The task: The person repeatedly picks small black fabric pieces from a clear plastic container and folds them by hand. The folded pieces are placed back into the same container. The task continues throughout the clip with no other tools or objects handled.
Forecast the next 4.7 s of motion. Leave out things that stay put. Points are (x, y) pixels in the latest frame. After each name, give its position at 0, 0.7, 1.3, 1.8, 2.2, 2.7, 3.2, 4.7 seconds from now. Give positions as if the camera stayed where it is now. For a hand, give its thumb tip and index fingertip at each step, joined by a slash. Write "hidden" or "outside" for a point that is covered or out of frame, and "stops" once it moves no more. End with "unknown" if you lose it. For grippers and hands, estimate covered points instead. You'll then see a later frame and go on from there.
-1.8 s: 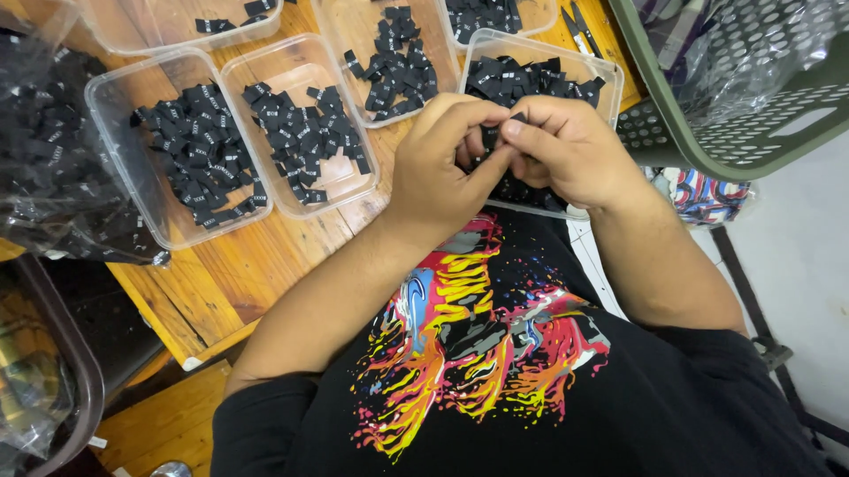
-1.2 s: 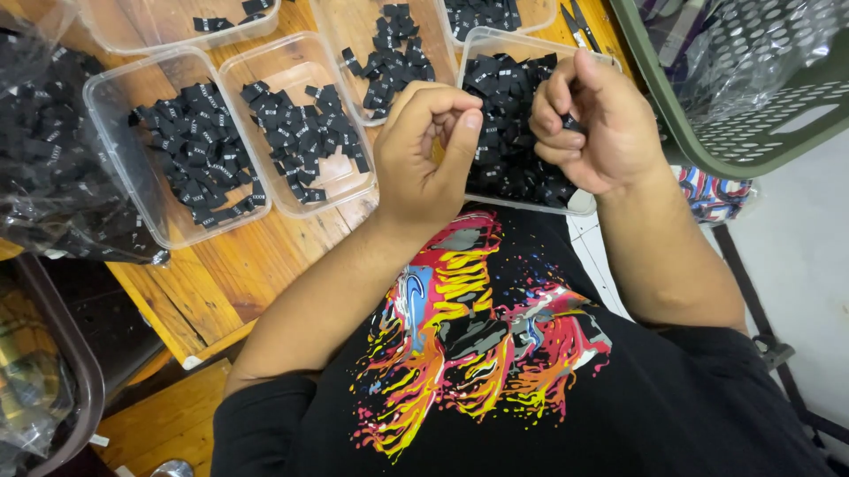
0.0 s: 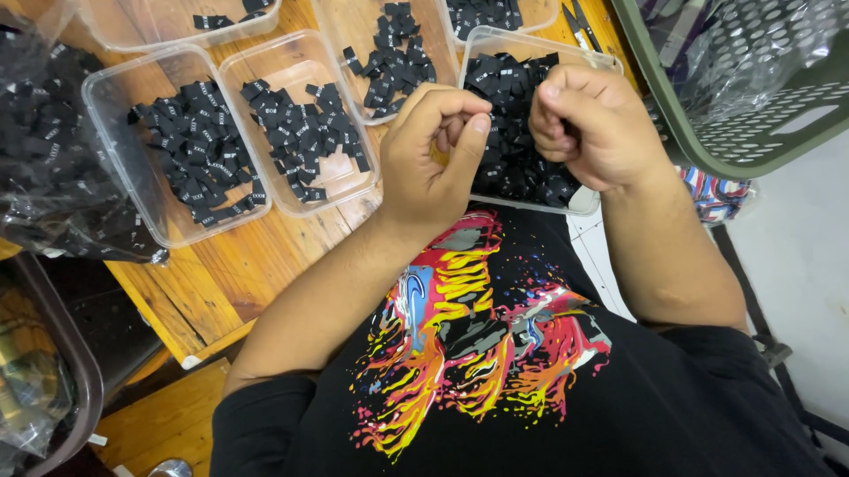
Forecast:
bunch of small black fabric labels: (568, 127) hidden hidden hidden hidden hidden hidden (573, 84)
left hand: (478, 115)/(486, 112) (492, 124)/(500, 126) (462, 119)/(504, 129) (465, 121)/(506, 134) (473, 122)/(506, 136) (479, 123)/(508, 135) (474, 117)/(502, 128) (481, 118)/(493, 128)
right hand: (541, 91)/(556, 121) (501, 124)/(532, 149) (486, 180)/(477, 169) (516, 136)/(528, 155) (501, 136)/(503, 140) (498, 158)/(508, 168) (532, 127)/(532, 137) (551, 110)/(549, 111)

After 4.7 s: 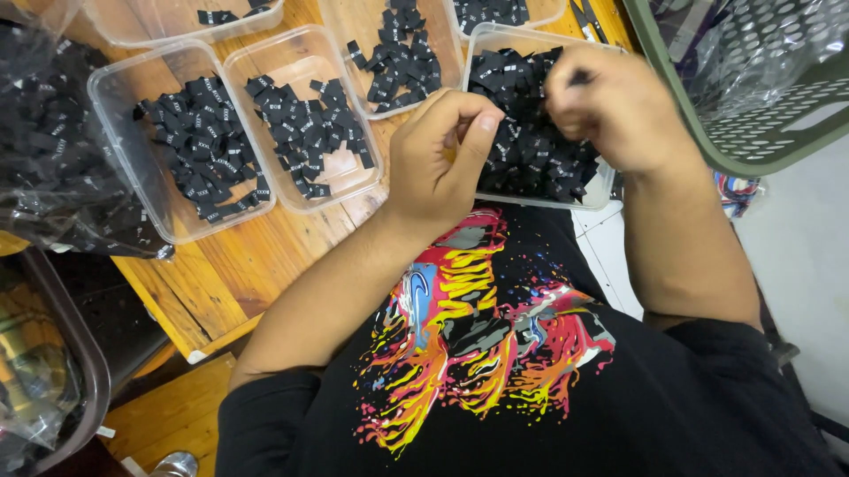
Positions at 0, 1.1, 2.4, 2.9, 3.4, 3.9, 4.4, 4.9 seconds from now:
bunch of small black fabric labels: (580, 80) hidden hidden hidden hidden hidden hidden (597, 106)
small black fabric label: hidden hidden (528, 105) (521, 116) (521, 119) (522, 122) (521, 122) (591, 86)
left hand: (486, 115)/(498, 124) (479, 111)/(492, 121) (503, 123)/(517, 111) (515, 128)/(521, 100) (518, 127)/(523, 118) (509, 127)/(516, 118) (505, 124)/(517, 112) (503, 122)/(515, 112)
right hand: (557, 106)/(555, 107) (489, 126)/(497, 130) (533, 105)/(586, 134) (528, 122)/(576, 146) (528, 129)/(520, 152) (530, 121)/(519, 122) (527, 123)/(538, 123) (593, 92)/(611, 90)

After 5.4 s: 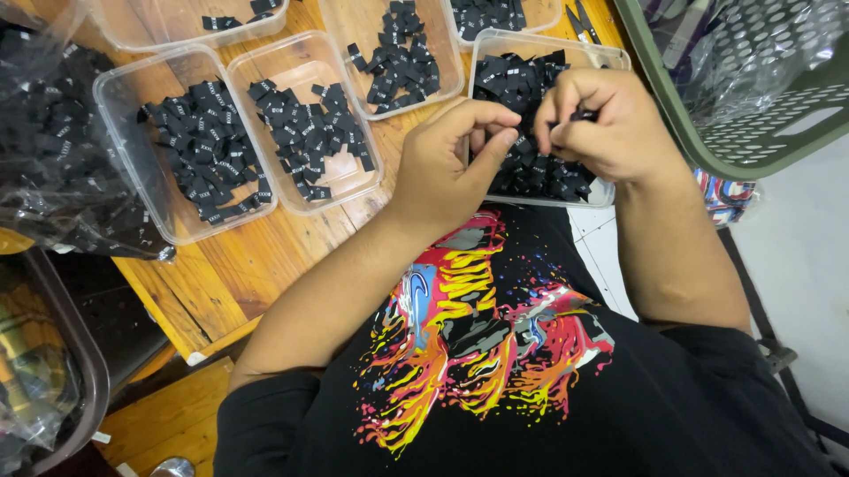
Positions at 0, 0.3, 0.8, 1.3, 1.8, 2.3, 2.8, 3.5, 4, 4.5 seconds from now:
bunch of small black fabric labels: (582, 117) (571, 134) (563, 126) (550, 130) (588, 105) (588, 101) hidden hidden hidden hidden
left hand: (509, 132)/(516, 122) (511, 135)/(519, 128) (511, 134)/(518, 121) (510, 135)/(518, 120) (511, 133)/(515, 123) (511, 133)/(516, 125) (515, 138)/(521, 132) (520, 147)/(523, 139) (520, 148)/(523, 140) (523, 144)/(530, 143)
right hand: (551, 134)/(573, 125) (540, 152)/(566, 133) (520, 156)/(526, 124) (503, 148)/(529, 138) (572, 95)/(571, 98) (577, 51)/(579, 90) (595, 53)/(596, 102) (560, 72)/(565, 116) (514, 113)/(508, 128) (509, 115)/(525, 147)

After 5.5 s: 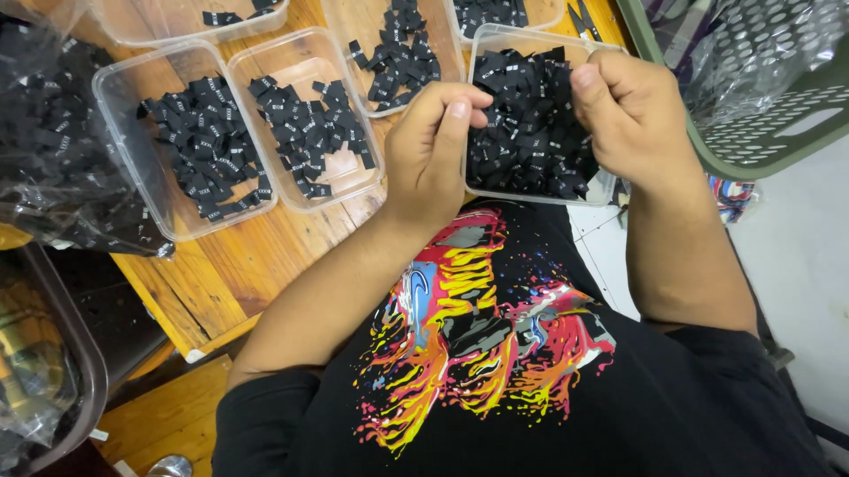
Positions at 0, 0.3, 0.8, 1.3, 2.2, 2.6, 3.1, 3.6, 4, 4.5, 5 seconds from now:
bunch of small black fabric labels: hidden (582, 110) hidden hidden (597, 93) (599, 90) (582, 100) (568, 109) (558, 115) (578, 109) (581, 107)
left hand: (453, 105)/(488, 102) (456, 104)/(486, 104) (455, 104)/(486, 106) (501, 119)/(507, 108) (502, 119)/(509, 116) (500, 116)/(507, 114) (496, 116)/(504, 117) (496, 117)/(504, 118) (501, 122)/(510, 108) (508, 131)/(522, 119) (504, 127)/(516, 109)
right hand: (576, 68)/(581, 116) (526, 116)/(552, 125) (502, 123)/(497, 109) (509, 115)/(514, 104) (579, 50)/(571, 74) (575, 65)/(569, 65) (512, 115)/(507, 108) (511, 129)/(530, 123) (519, 133)/(522, 128) (526, 124)/(528, 122) (533, 107)/(534, 118)

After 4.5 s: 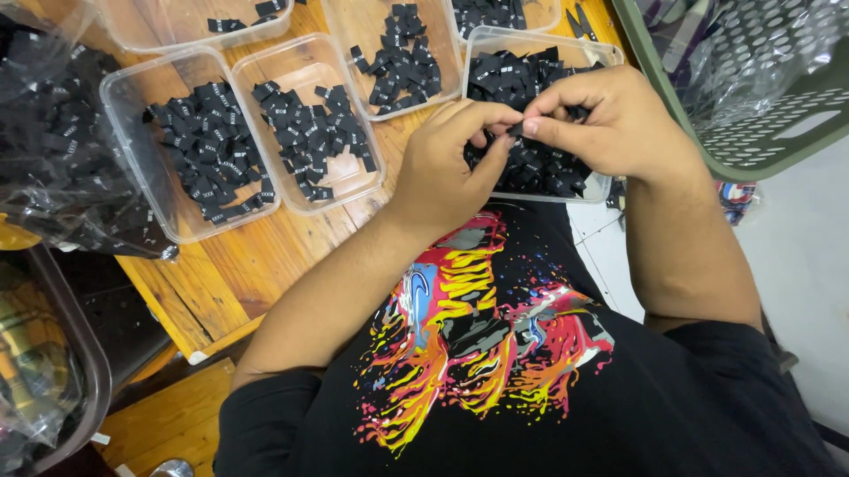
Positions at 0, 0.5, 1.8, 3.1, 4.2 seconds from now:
bunch of small black fabric labels: (576, 113) (578, 110) (554, 138) (596, 92) (552, 151)
small black fabric label: (516, 130) (521, 117) hidden (595, 47) hidden
left hand: (506, 134)/(520, 122) (502, 130)/(513, 112) (506, 124)/(515, 120) (502, 116)/(503, 123) (495, 114)/(502, 121)
right hand: (525, 127)/(526, 125) (531, 111)/(532, 121) (534, 89)/(525, 135) (590, 58)/(571, 73) (507, 108)/(509, 129)

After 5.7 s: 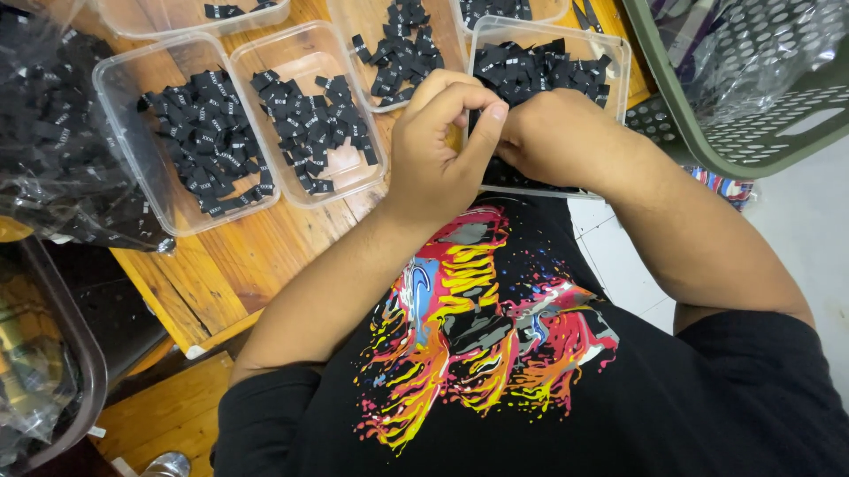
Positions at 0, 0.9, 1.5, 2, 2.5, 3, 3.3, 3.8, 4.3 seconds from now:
bunch of small black fabric labels: hidden (574, 122) (577, 125) (549, 135) (540, 139) (541, 131) (540, 144) hidden hidden
left hand: (493, 105)/(501, 116) (515, 124)/(524, 94) (526, 130)/(524, 127) (539, 150)/(544, 155) (529, 144)/(542, 143) (534, 148)/(544, 145) (533, 142)/(538, 140) (517, 132)/(526, 125) (506, 125)/(516, 120)
right hand: (498, 140)/(524, 145) (521, 139)/(526, 131) (588, 48)/(573, 109) (551, 71)/(541, 126) (539, 75)/(526, 124) (542, 69)/(527, 121) (530, 81)/(523, 126) (519, 105)/(541, 130) (528, 94)/(565, 139)

